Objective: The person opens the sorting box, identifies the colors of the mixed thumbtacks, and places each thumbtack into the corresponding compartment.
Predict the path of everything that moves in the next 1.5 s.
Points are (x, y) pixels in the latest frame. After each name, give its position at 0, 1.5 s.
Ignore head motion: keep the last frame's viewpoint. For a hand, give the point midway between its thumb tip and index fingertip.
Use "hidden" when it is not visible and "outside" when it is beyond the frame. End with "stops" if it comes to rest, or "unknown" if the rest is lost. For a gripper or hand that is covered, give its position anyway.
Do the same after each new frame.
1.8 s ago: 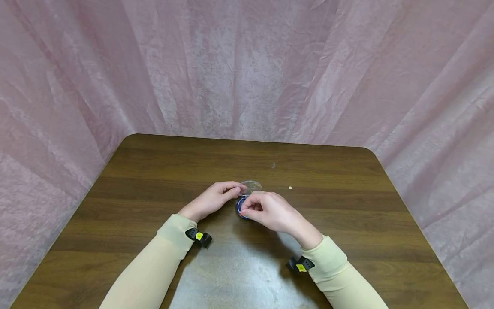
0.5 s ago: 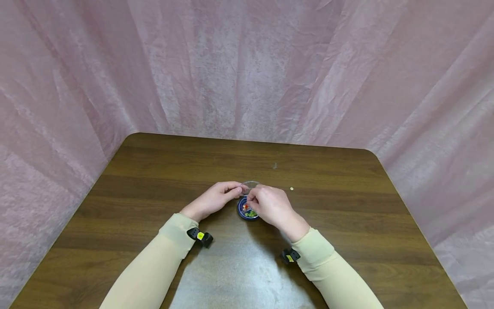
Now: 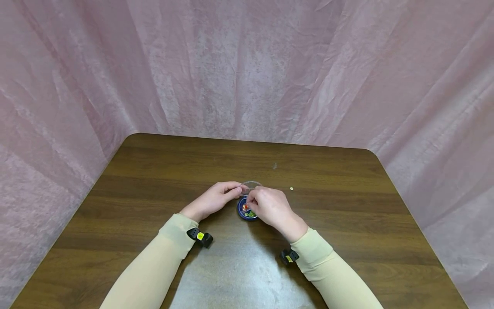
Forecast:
right hand: (247, 204) (292, 187)

